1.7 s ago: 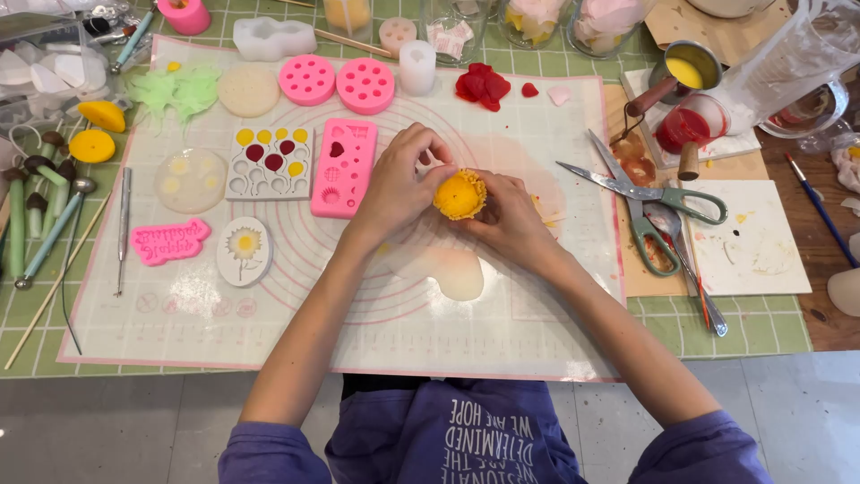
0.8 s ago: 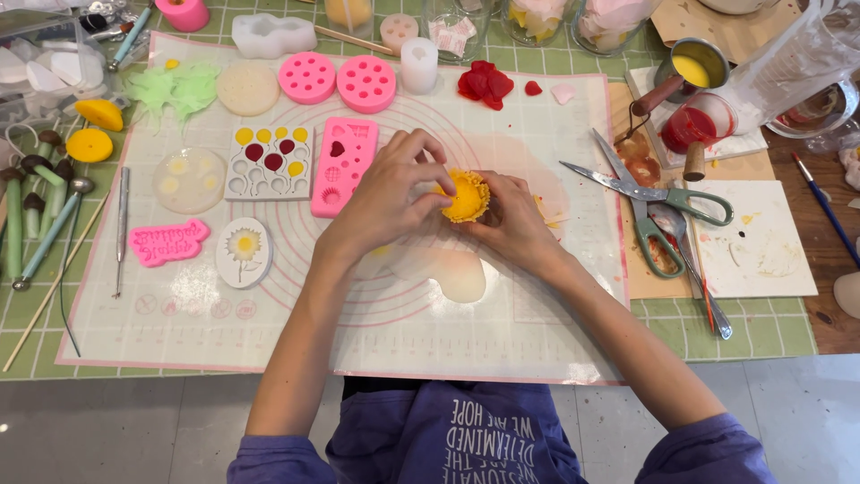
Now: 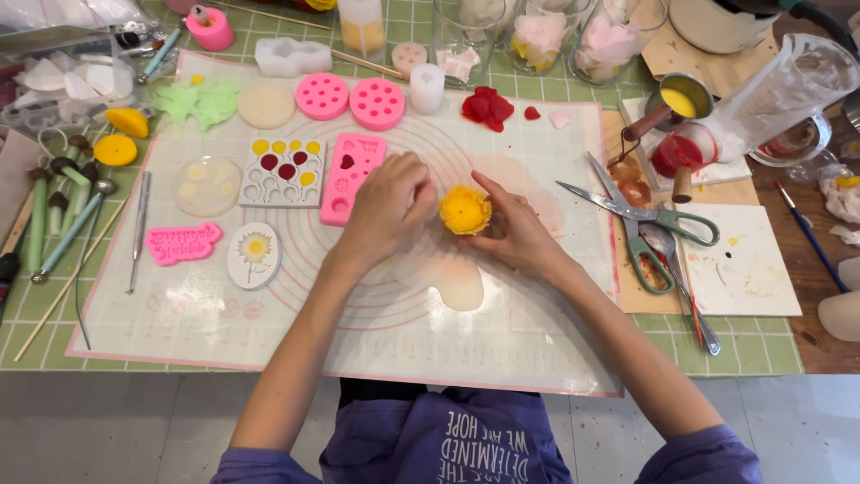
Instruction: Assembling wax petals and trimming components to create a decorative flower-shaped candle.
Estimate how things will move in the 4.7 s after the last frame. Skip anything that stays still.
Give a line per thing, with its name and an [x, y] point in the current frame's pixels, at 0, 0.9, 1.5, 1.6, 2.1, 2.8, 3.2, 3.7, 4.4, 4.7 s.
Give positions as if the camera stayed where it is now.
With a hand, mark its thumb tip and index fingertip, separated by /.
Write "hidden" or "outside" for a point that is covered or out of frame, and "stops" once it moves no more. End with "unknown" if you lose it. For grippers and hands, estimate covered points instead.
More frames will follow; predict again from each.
translucent white wax sheet: [446, 277] [446, 277] [446, 277] [446, 277] [446, 277] [446, 277] [446, 277] [443, 275] [455, 267] [479, 206]
green-handled scissors: [629, 214] [629, 214] [629, 214] [629, 214] [629, 214] [629, 214] [629, 214] [629, 214] [651, 209] [702, 244]
left hand: [431, 190]/[422, 188] [456, 232]/[456, 222] [441, 227]/[452, 174] [445, 229]/[456, 173] [461, 238]/[462, 177] [427, 226]/[429, 190] [424, 267]/[423, 244] [422, 274]/[418, 261] [432, 266]/[434, 256] [454, 210]/[451, 199]
right hand: [463, 248]/[474, 176] [468, 241]/[474, 195] [463, 239]/[479, 184] [470, 245]/[472, 176] [481, 252]/[466, 184] [477, 246]/[471, 181] [506, 234]/[503, 176] [641, 264]/[665, 218] [677, 262]/[712, 221] [685, 293]/[696, 251]

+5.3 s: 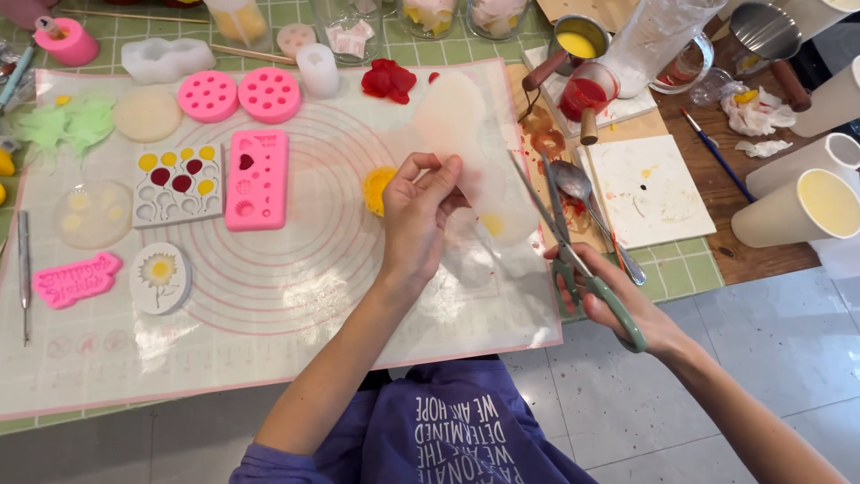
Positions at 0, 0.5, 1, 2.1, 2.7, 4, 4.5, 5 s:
yellow wax flower: [379, 191] [379, 191] [379, 191] [379, 191] [379, 205] [379, 197] [394, 191] [422, 193]
translucent white wax sheet: [468, 159] [529, 203] [516, 221] [329, 263] [333, 275] [340, 228] [362, 228] [402, 221]
green-handled scissors: [566, 251] [561, 234] [545, 244] [526, 235] [542, 237] stops
left hand: [451, 164]/[445, 164] [511, 195]/[506, 197] [499, 215]/[491, 216] [326, 267]/[327, 255] [316, 285]/[308, 275] [310, 230]/[324, 211] [352, 229]/[350, 216] [384, 217]/[374, 210]
right hand: [582, 305]/[547, 259] [560, 283]/[549, 238] [541, 281]/[535, 257] [554, 293]/[550, 219] [378, 242]/[370, 166] [387, 216]/[367, 200] [397, 212]/[379, 174] [451, 191]/[413, 180]

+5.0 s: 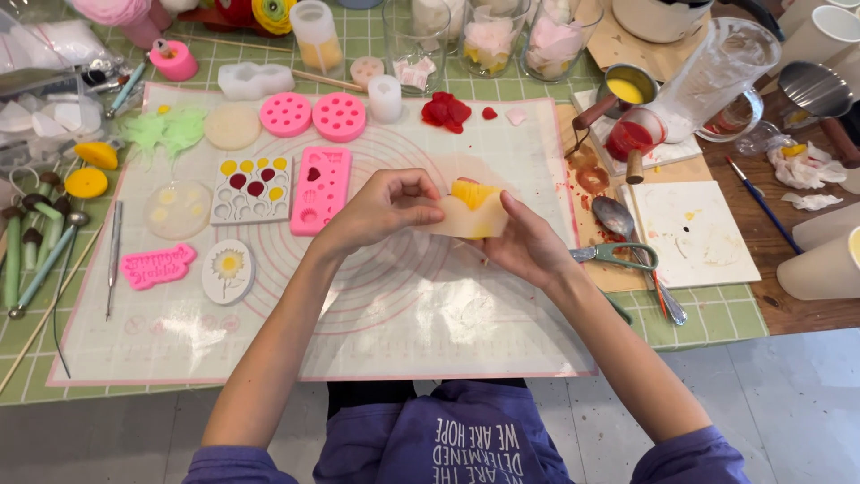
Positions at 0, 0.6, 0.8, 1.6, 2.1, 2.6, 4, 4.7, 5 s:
yellow wax flower: [474, 196] [510, 178] [507, 183] [533, 186] [418, 246] stops
translucent white wax sheet: [457, 218] [464, 202] [468, 210] [459, 163] [359, 131] [400, 129] [477, 139] [512, 165] [497, 163]
green-handled scissors: [583, 254] [583, 254] [583, 254] [583, 254] [583, 254] [583, 254] [624, 243] [562, 245] [572, 244]
left hand: [440, 214]/[431, 208] [447, 204]/[425, 193] [454, 209]/[437, 194] [447, 174]/[448, 168] [350, 142]/[350, 137] [390, 134]/[394, 129] [470, 142]/[470, 143] [496, 163]/[495, 163] [488, 163]/[491, 163]
right hand: [504, 194]/[467, 184] [514, 185]/[493, 174] [525, 182]/[489, 174] [507, 203]/[519, 165] [403, 284]/[414, 222] [573, 288]/[586, 241] [623, 291]/[655, 262] [609, 262]/[562, 306] [622, 257]/[571, 309]

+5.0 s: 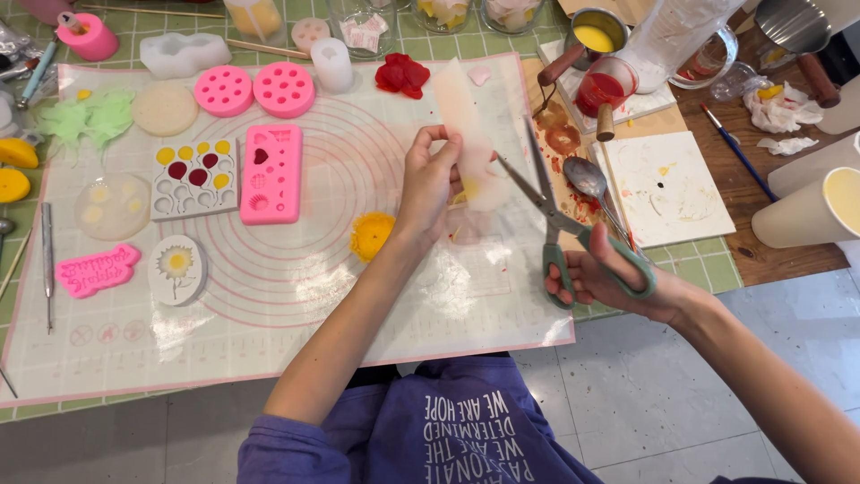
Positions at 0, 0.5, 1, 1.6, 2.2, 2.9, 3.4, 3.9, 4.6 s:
translucent white wax sheet: [466, 134] [463, 137] [462, 137] [462, 141] [457, 149] [469, 158] [515, 193] [517, 175] [479, 133]
green-handled scissors: [552, 215] [539, 235] [535, 234] [532, 227] [530, 229] [543, 223] [544, 219] [551, 205] [564, 188]
left hand: [457, 135]/[460, 135] [459, 141]/[457, 142] [461, 147]/[459, 149] [455, 150]/[455, 150] [452, 156]/[452, 154] [456, 144]/[456, 154] [501, 204]/[493, 199] [496, 184]/[489, 185] [471, 138]/[468, 144]
right hand: [603, 232]/[553, 287] [557, 268]/[545, 293] [544, 271]/[561, 296] [549, 261]/[563, 293] [554, 254]/[563, 298] [539, 282]/[593, 246] [546, 280]/[604, 214] [555, 258]/[609, 193] [578, 239]/[619, 195]

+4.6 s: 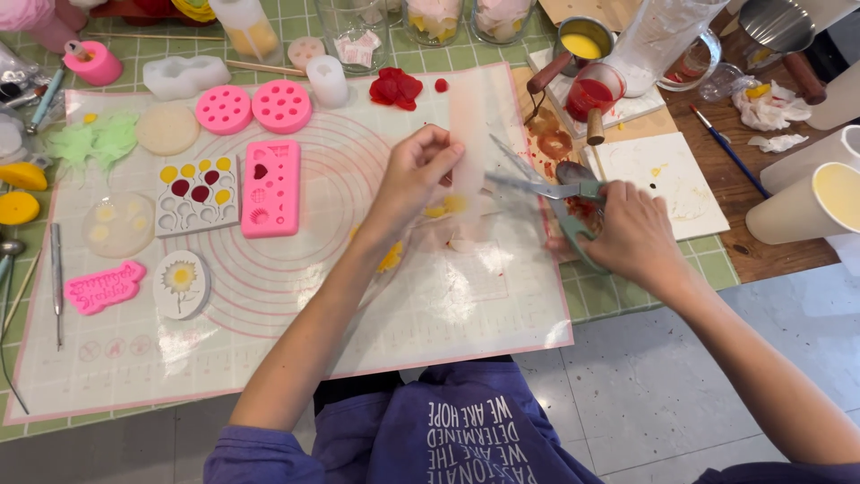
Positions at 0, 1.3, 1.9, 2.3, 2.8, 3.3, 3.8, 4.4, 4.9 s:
translucent white wax sheet: [466, 142] outside outside outside outside outside outside outside outside
green-handled scissors: [554, 192] [505, 212] stops
left hand: [459, 147]/[457, 153] outside outside outside outside outside outside outside [546, 22]/[548, 21]
right hand: [569, 241]/[607, 197] [523, 200]/[519, 185] [656, 133]/[659, 127] [653, 129]/[657, 125] [631, 142]/[635, 136] [638, 139]/[641, 136] [639, 142]/[638, 138] [654, 136]/[645, 133] [622, 127]/[605, 122]

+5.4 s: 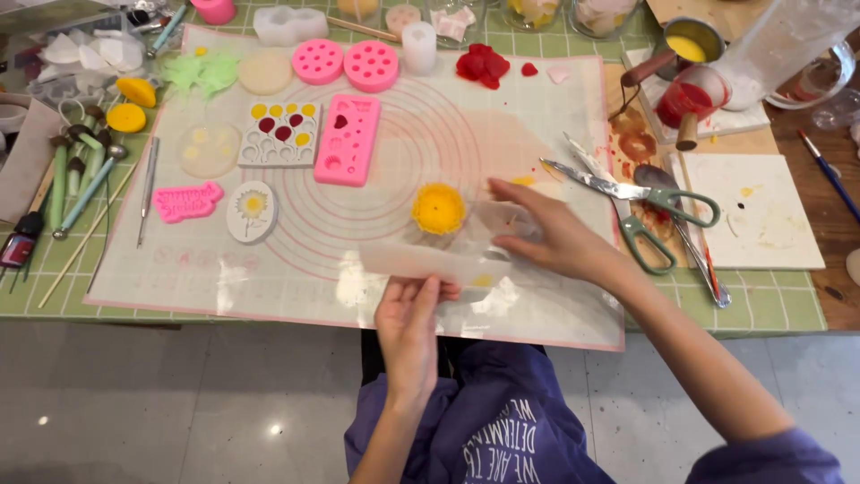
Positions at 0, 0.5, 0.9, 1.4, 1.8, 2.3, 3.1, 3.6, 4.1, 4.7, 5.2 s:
yellow wax flower: [438, 208] [479, 208] [549, 160] [545, 155] [542, 161] [542, 164] [531, 170] [536, 174] [539, 178] [535, 207] [533, 199]
translucent white wax sheet: [433, 265] [416, 264] [500, 156] [499, 165] [493, 166] [489, 160] [480, 165] [487, 164] [481, 151] [507, 166] [502, 166]
left hand: [434, 282]/[436, 270] [405, 281]/[409, 268] [488, 172]/[485, 163] [494, 176]/[490, 167] [492, 179]/[488, 173] [503, 181]/[497, 163] [499, 182]/[484, 160] [501, 184]/[491, 160] [498, 187]/[494, 158] [508, 201]/[507, 175] [509, 197]/[503, 174]
right hand: [501, 239]/[495, 180] [478, 229]/[468, 190] [561, 163]/[531, 153] [553, 172]/[531, 160] [549, 181]/[530, 164] [534, 188]/[545, 139] [532, 201]/[541, 145] [535, 199]/[544, 151] [538, 215]/[550, 168] [525, 238]/[531, 171] [522, 231]/[547, 148]

